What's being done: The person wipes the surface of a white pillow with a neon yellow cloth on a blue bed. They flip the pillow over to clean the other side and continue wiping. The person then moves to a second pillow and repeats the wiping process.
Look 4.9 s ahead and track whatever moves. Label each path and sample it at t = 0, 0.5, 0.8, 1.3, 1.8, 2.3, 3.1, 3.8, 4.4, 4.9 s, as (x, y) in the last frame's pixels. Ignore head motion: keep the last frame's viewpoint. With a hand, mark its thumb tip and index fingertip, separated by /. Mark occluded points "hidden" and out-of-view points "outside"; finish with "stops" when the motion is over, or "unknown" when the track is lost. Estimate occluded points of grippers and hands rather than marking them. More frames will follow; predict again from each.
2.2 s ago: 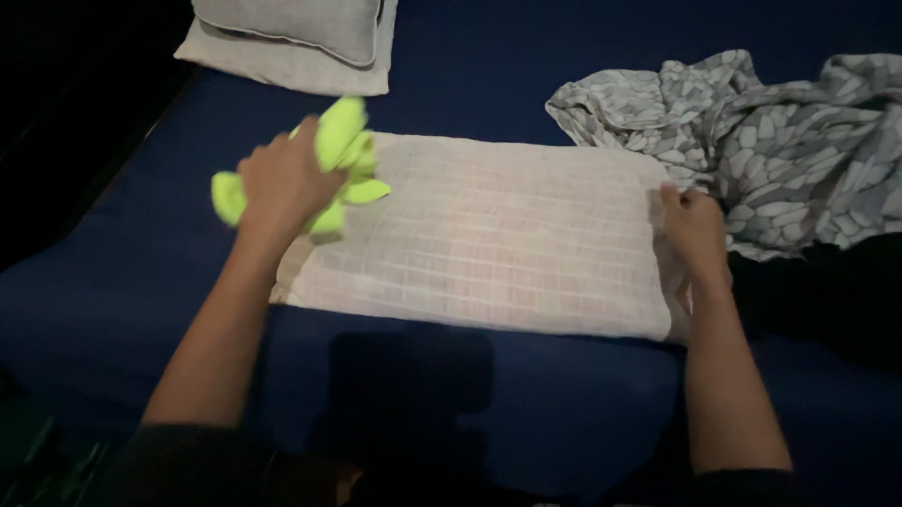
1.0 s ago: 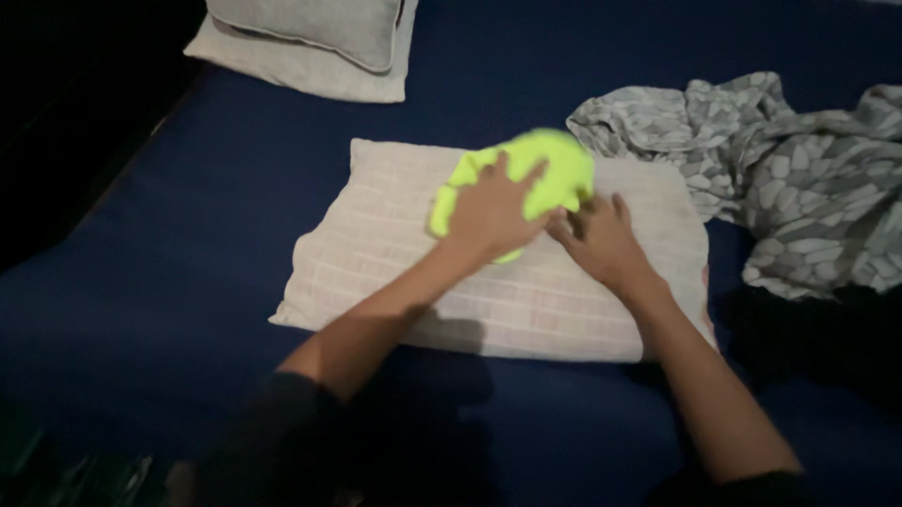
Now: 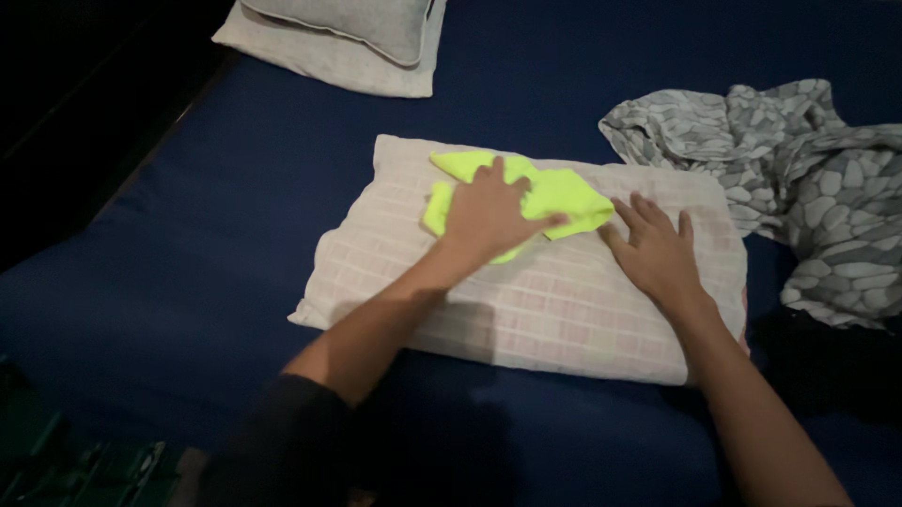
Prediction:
neon yellow cloth: (519, 197) (365, 166) (377, 168) (511, 197) (409, 157) (394, 170) (295, 228) (886, 215) (879, 235) (879, 235)
large pinkish-white checked pillow: (528, 262) (528, 262) (528, 262) (528, 262) (528, 262) (528, 262) (528, 262) (528, 262) (553, 259) (384, 241)
left hand: (557, 225)/(524, 178) (371, 156)/(343, 151) (397, 158)/(376, 111) (533, 213)/(537, 179) (432, 135)/(423, 103) (386, 148)/(387, 118) (315, 223)/(292, 201) (421, 186)/(385, 161) (414, 201)/(408, 188) (205, 180)/(195, 150)
right hand: (602, 231)/(617, 200) (610, 226)/(613, 204) (606, 224)/(612, 202) (601, 229)/(615, 205) (594, 228)/(621, 190) (601, 229)/(619, 199) (564, 252)/(557, 215) (761, 225)/(881, 215) (692, 248)/(710, 239) (543, 173)/(542, 158)

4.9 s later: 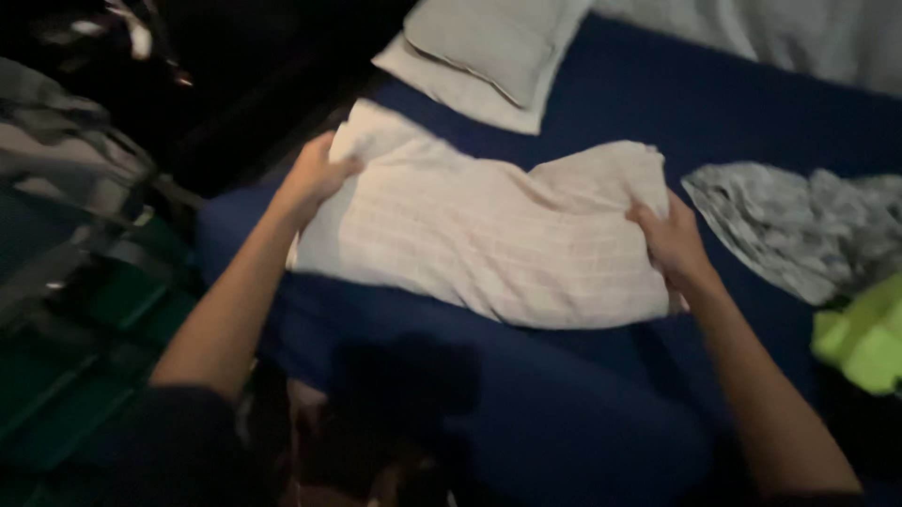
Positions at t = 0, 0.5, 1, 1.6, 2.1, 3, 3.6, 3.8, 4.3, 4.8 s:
large pinkish-white checked pillow: (490, 232) (335, 184) (342, 198) (355, 180) (358, 138) (352, 181) stops
small gray cushion with piping: (486, 42) (486, 42) (486, 42) (486, 42) (486, 42) (464, 9) (449, 6) outside (415, 40) (390, 59)
small plain white pillow: (465, 93) (465, 93) (465, 93) (465, 93) (465, 93) (465, 93) (465, 93) (465, 93) (534, 32) (557, 51)
left hand: (366, 163)/(363, 141) (267, 260)/(235, 250) (284, 226)/(239, 204) (264, 218)/(209, 210) (460, 138)/(438, 86) (411, 112)/(391, 50) (392, 66)/(393, 34) (355, 54)/(350, 40) (466, 125)/(457, 89) (441, 126)/(430, 100)
right hand: (633, 210)/(634, 199) (477, 106)/(521, 68) (446, 148)/(471, 130) (465, 151)/(490, 146) (518, 78)/(528, 62) (419, 91)/(420, 60) (468, 21)/(481, 11) (456, 14)/outside (544, 116)/(565, 128) (628, 129)/(633, 140)

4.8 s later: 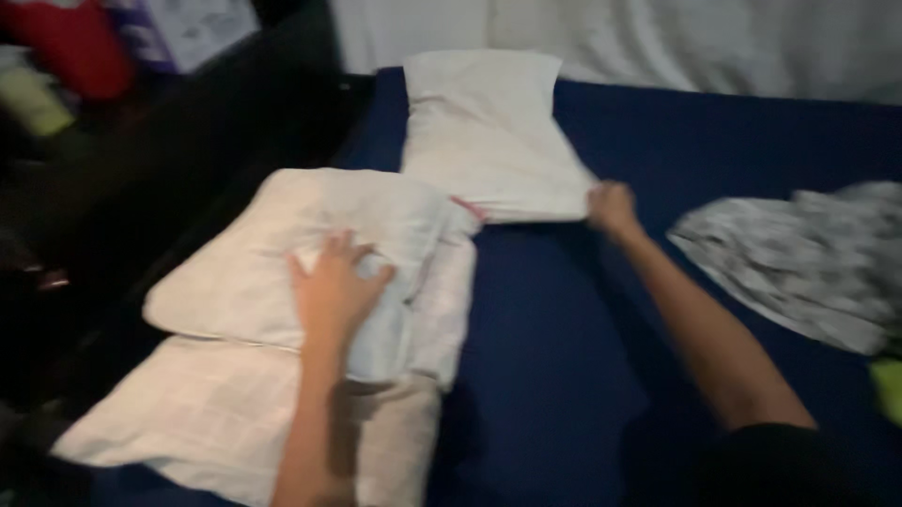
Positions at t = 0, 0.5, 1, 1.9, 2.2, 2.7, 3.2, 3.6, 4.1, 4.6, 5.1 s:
neon yellow cloth: (889, 387) (889, 387) (889, 387) (889, 387) (889, 387) (889, 387) outside (675, 313) (684, 309) (658, 328) (817, 346)
small plain white pillow: (488, 138) (615, 229) (697, 246) (689, 306) (688, 301) (695, 296) (678, 306) (658, 298) stops
left hand: (393, 274)/(372, 247) (370, 276)/(355, 258) (570, 314)/(605, 260) outside/(661, 485) outside/(669, 479) (711, 300)/(703, 280) (602, 302)/(553, 263) (582, 388)/(548, 278) (547, 391)/(545, 288) (598, 318)/(571, 264) (624, 316)/(618, 277)
right hand: (586, 190)/(594, 198) (754, 343)/(765, 328) (693, 348)/(682, 304) (707, 394)/(717, 362) (678, 413)/(692, 337) (670, 404)/(662, 386) outside (659, 353)/(698, 293) (708, 343)/(728, 296) (624, 388)/(665, 299) (813, 340)/(863, 315)

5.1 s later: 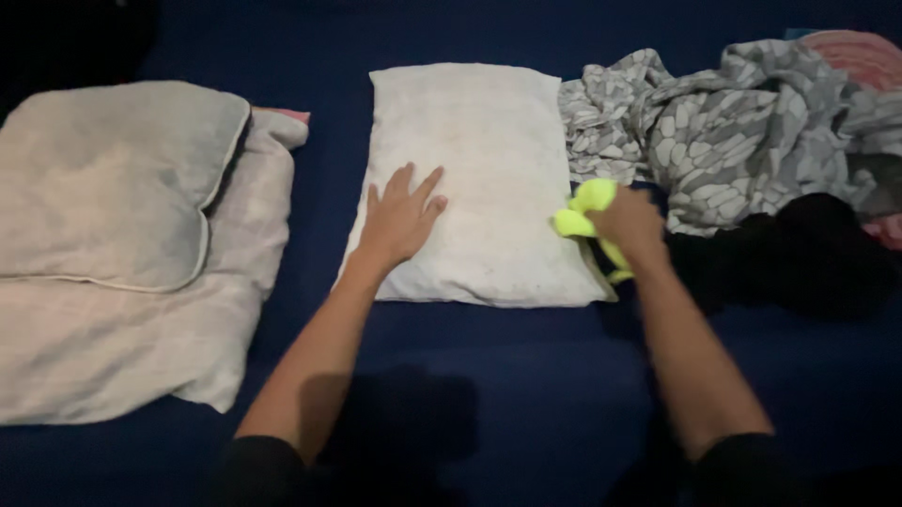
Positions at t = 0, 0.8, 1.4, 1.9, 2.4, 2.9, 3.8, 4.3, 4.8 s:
neon yellow cloth: (595, 218) (598, 190) (601, 181) (507, 203) (386, 312) (347, 278) (343, 267) (490, 222) (541, 146)
left hand: (444, 200)/(440, 169) (436, 190)/(409, 163) (412, 182)/(362, 168) (383, 267)/(369, 189) (385, 221)/(374, 196) (360, 206)/(352, 239) (387, 206)/(365, 199) (406, 214)/(379, 185) (413, 221)/(389, 173)
right hand: (583, 207)/(614, 185) (584, 201)/(606, 184) (588, 201)/(608, 170) (534, 229)/(524, 203) (461, 327)/(431, 287) (463, 291)/(433, 251) (405, 292)/(382, 253) (558, 242)/(539, 191) (549, 176)/(562, 157)

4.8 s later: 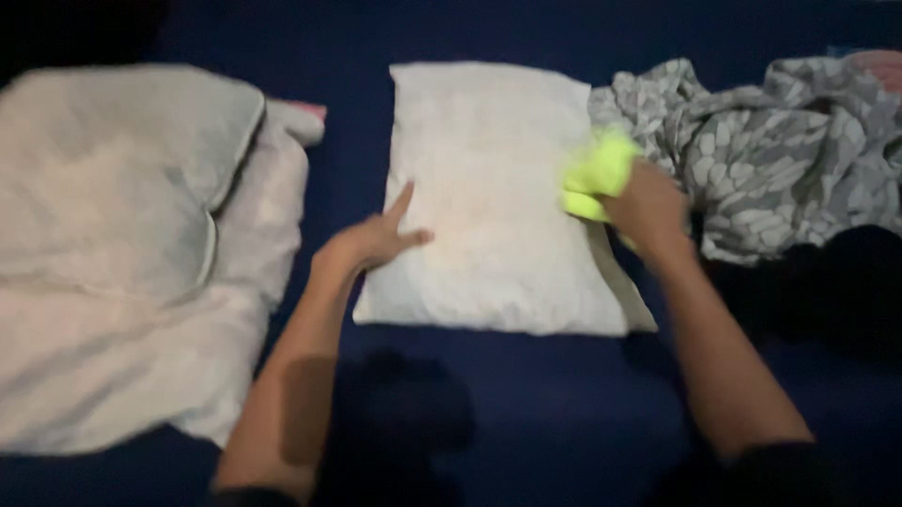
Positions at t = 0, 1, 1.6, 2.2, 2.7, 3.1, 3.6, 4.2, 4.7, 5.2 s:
neon yellow cloth: (599, 177) (499, 199) (490, 199) (517, 203) (494, 209) (399, 192) (513, 204) (471, 184) (393, 153) (368, 192)
left hand: (433, 238)/(409, 185) (473, 239)/(464, 201) (467, 226)/(450, 203) (523, 233)/(511, 148) (526, 262)/(527, 198) (404, 201)/(395, 175) (491, 247)/(502, 203) (476, 231)/(482, 184) (395, 172)/(389, 127) (385, 192)/(375, 172)
right hand: (580, 196)/(593, 176) (529, 227)/(531, 190) (512, 229)/(517, 194) (559, 172)/(506, 175) (532, 220)/(553, 185) (530, 214)/(552, 183) (532, 212)/(537, 183) (528, 213)/(548, 182) stops

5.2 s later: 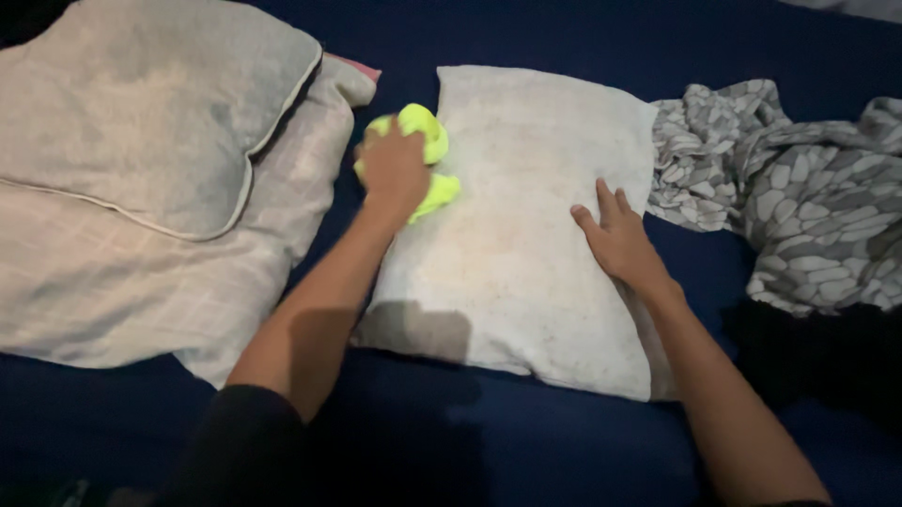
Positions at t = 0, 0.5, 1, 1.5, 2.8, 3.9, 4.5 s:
neon yellow cloth: (414, 158) (399, 163) (427, 166) (502, 250) (439, 260) (476, 220) (467, 241)
small plain white pillow: (524, 232) (524, 232) (524, 232) (615, 218) (608, 220) (616, 242) (628, 207)
left hand: (432, 161)/(425, 138) (402, 172)/(397, 154) (426, 146)/(429, 111) (518, 265)/(528, 227) (452, 253)/(424, 219) (486, 184)/(468, 165) (455, 229)/(436, 212)
right hand: (578, 211)/(607, 182) (611, 199)/(634, 190) (620, 262)/(658, 300) (769, 181)/(814, 148) (642, 250)/(680, 194) (792, 205)/(834, 223) (770, 80)/(777, 55)

